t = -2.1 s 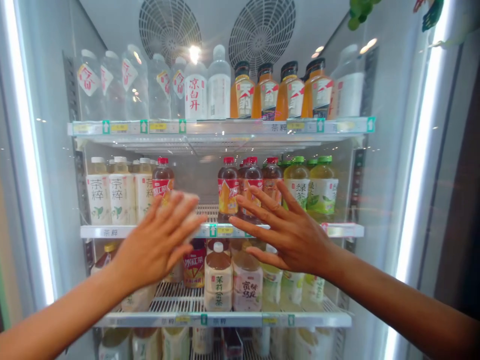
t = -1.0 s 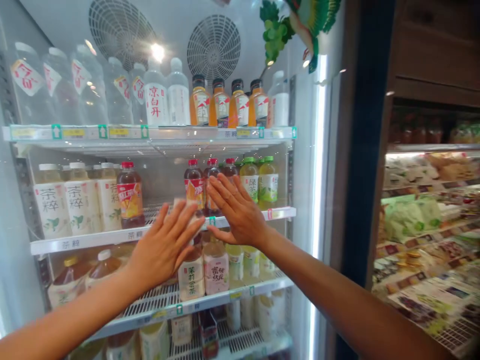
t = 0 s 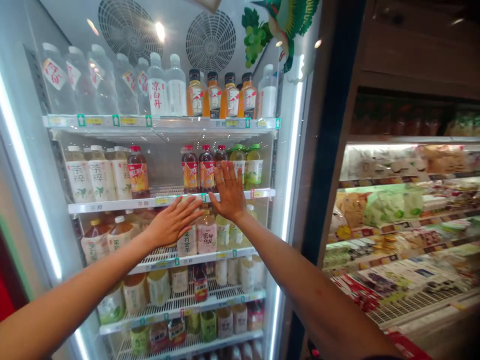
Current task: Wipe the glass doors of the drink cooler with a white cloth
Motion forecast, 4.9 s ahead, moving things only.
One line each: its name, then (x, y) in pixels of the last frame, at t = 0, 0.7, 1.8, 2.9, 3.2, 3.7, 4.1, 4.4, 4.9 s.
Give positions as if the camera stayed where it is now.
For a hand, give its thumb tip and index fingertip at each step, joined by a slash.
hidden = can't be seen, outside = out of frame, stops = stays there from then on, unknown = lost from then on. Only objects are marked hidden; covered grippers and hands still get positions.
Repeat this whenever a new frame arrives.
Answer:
small white cloth: (187, 206) (166, 195) (102, 194) (229, 159) (232, 135) (243, 121) (153, 139) (165, 188) (135, 182)
left hand: (190, 217)/(202, 200) (174, 214)/(174, 190) (122, 211)/(117, 186) (232, 172)/(244, 153) (240, 156)/(247, 134) (254, 148)/(263, 134) (184, 175)/(193, 153) (166, 207)/(181, 193) (99, 160)/(85, 130)
right hand: (210, 193)/(214, 167) (212, 193)/(216, 169) (176, 216)/(173, 188) (242, 199)/(254, 177) (241, 199)/(254, 177) (241, 199)/(255, 177) (242, 201)/(249, 179) (206, 199)/(199, 177) (162, 185)/(155, 159)

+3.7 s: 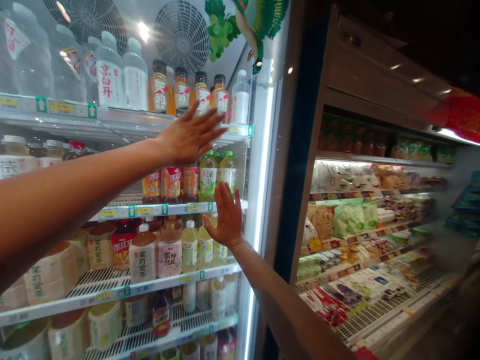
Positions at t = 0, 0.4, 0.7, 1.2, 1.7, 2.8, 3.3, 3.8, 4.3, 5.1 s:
small white cloth: (204, 122) (71, 130) (98, 198) (44, 189) outside (87, 180) (116, 186) (112, 223) (7, 267) (77, 231)
left hand: (216, 155)/(228, 140) (123, 183)/(136, 154) (97, 223)/(120, 205) outside (25, 206)/outside (117, 208)/(111, 179) (140, 219)/(134, 191) (135, 244)/(132, 219) (50, 273)/(24, 251) (100, 253)/(93, 227)
right hand: (203, 214)/(216, 188) (204, 215)/(210, 190) (157, 214)/(144, 186) (94, 194)/(83, 159) (91, 193)/(82, 158) (159, 237)/(152, 210) (159, 233)/(154, 207) (162, 232)/(154, 207) (134, 235)/(143, 208) (133, 253)/(132, 224)

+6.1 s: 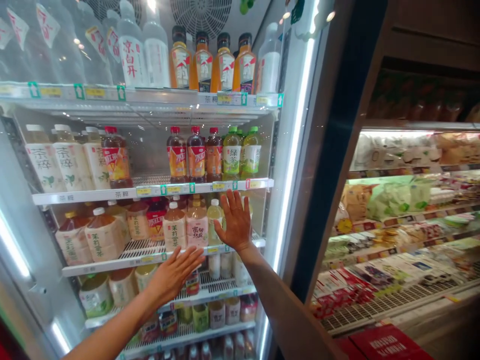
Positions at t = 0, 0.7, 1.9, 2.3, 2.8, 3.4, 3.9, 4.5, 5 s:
small white cloth: (187, 257) (170, 225) (108, 207) (181, 197) (200, 209) (153, 217) (110, 181) (122, 183) (152, 179)
left hand: (197, 258)/(214, 246) (181, 243)/(185, 223) (133, 227)/(121, 205) (190, 226)/(195, 204) (207, 234)/(216, 215) (164, 228)/(171, 209) (136, 207)/(124, 183) (150, 199)/(144, 173) (93, 203)/(83, 176)
right hand: (216, 216)/(224, 195) (217, 216)/(225, 196) (167, 249)/(167, 232) (228, 231)/(239, 215) unknown

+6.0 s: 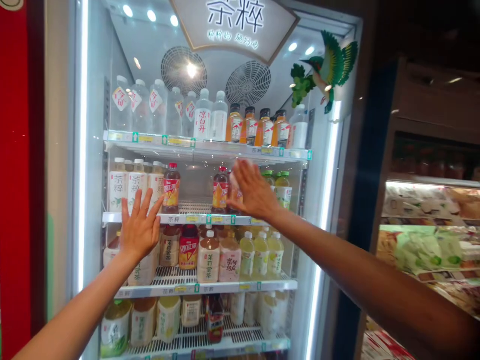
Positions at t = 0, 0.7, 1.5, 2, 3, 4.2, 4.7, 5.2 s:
small white cloth: (241, 175) (233, 206) (244, 200) (231, 233) (250, 238) (235, 260) (243, 265) (228, 272)
left hand: (160, 217)/(163, 197) (209, 226)/(215, 205) (207, 234)/(214, 215) (204, 252)/(210, 233) unknown
right hand: (221, 209)/(229, 171) (221, 239)/(226, 201) (224, 229)/(234, 194) (213, 254)/(226, 225) (230, 253)/(247, 231) (216, 278)/(229, 253) (229, 286)/(240, 258) (216, 295)/(221, 263)

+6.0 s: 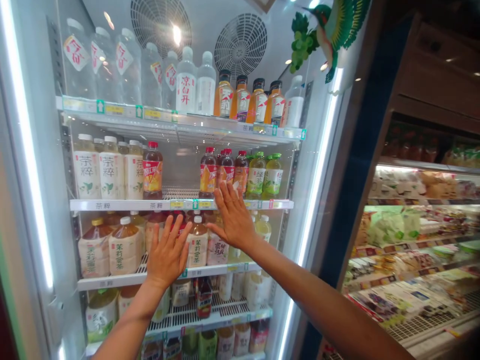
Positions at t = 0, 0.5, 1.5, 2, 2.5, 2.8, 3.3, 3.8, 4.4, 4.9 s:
small white cloth: (228, 194) (242, 196) (221, 263) (202, 284) (218, 257) (226, 242) (241, 256) (196, 227) (168, 154) (163, 155)
right hand: (204, 228)/(213, 193) (214, 224)/(229, 192) (219, 278)/(212, 258) (201, 292)/(192, 270) unknown

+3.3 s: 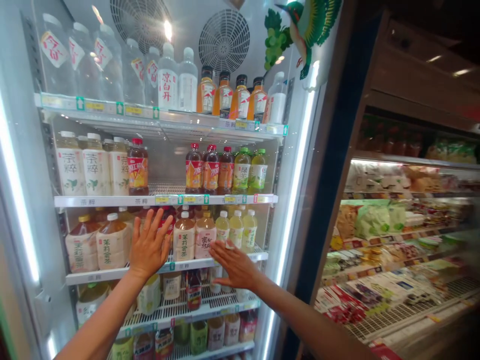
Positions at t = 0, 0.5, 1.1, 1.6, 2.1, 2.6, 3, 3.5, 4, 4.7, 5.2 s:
small white cloth: (221, 248) (177, 221) (146, 151) (140, 152) (147, 152) (167, 179) (225, 144) (220, 136) (173, 109) (100, 100) (171, 151)
left hand: (169, 236)/(172, 217) (134, 233)/(136, 212) (110, 236)/(103, 217) (110, 237)/(103, 218) (110, 237)/(103, 217) (106, 237)/(100, 218) (145, 213)/(149, 191) (166, 162)/(180, 139) (108, 123)/(113, 95) (92, 166)/(87, 138) (97, 168)/(91, 139)
right hand: (217, 260)/(220, 234) (179, 248)/(164, 217) (126, 212)/(118, 167) (122, 210)/(115, 162) (132, 206)/(121, 168) (164, 213)/(153, 176) (198, 177)/(208, 136) (208, 166)/(215, 122) (162, 141)/(153, 92) (108, 130)/(84, 87) (178, 184)/(157, 150)

